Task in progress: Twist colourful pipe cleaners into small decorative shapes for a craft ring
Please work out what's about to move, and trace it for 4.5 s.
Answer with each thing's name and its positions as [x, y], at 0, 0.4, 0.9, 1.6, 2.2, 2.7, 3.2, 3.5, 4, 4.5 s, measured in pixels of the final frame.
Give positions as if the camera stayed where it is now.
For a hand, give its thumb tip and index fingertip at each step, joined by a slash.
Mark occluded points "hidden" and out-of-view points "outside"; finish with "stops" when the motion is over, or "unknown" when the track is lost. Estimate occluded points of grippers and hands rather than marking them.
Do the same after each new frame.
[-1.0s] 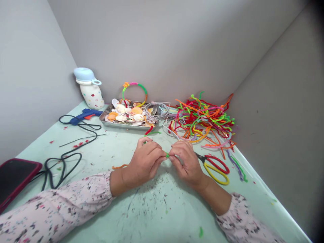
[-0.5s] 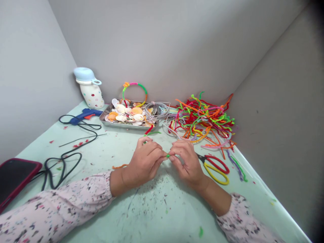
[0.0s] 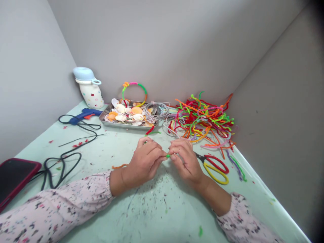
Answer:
green pipe cleaner: [168, 156] [168, 157] [168, 158] [167, 157] [168, 159] [170, 159] [180, 174] [180, 172] [186, 161] [188, 157]
thin ring wrapped with red pipe cleaner: [157, 136] [157, 137] [157, 138] [158, 143] [159, 146] [159, 146] [159, 144] stops
right hand: [173, 155]/[169, 156] [173, 155]/[169, 158] [173, 154]/[169, 158] [171, 155]/[168, 152] [170, 155]/[167, 150] [171, 154]/[167, 150] [172, 154]/[167, 150] [172, 154]/[167, 150] [171, 154]/[168, 153] [171, 153]/[168, 155]

